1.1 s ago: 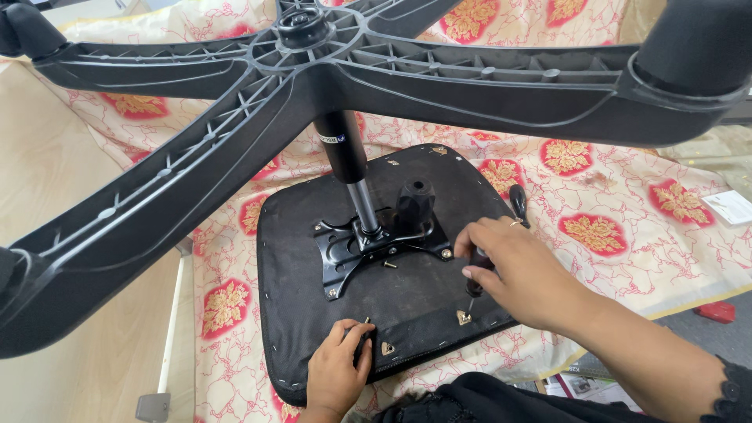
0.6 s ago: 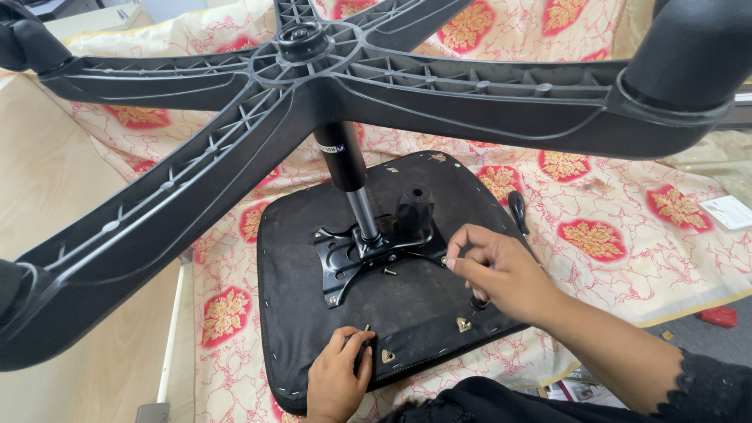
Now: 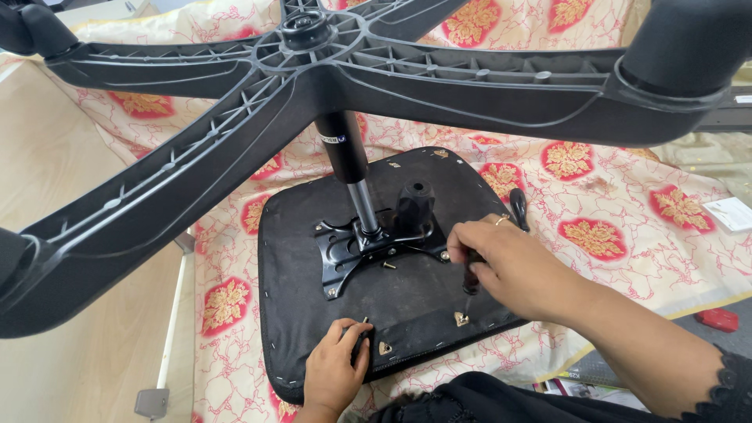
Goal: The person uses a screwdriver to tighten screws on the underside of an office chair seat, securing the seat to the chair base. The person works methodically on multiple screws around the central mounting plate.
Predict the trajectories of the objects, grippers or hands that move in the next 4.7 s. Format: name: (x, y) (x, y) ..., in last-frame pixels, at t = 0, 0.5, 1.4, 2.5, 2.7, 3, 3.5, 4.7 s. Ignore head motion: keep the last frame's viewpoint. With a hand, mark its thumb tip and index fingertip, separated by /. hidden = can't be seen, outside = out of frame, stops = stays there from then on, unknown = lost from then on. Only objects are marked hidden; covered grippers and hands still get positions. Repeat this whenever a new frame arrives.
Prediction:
dark-handled screwdriver: (471, 280) (480, 289) (481, 285) (481, 291) (477, 295) (479, 294) (482, 289) (480, 287)
right hand: (477, 268)/(464, 258) (464, 248)/(464, 233) (488, 269)/(481, 266) (475, 260)/(473, 246) (466, 271)/(462, 261) (476, 266)/(475, 253) (476, 272)/(472, 258) (480, 259)/(490, 248)

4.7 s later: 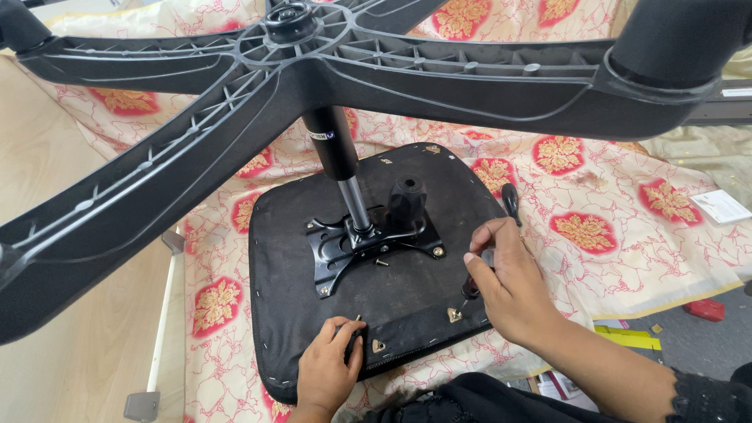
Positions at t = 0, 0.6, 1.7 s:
right hand: (472, 257)/(482, 246) (467, 264)/(454, 250) (461, 284)/(457, 268)

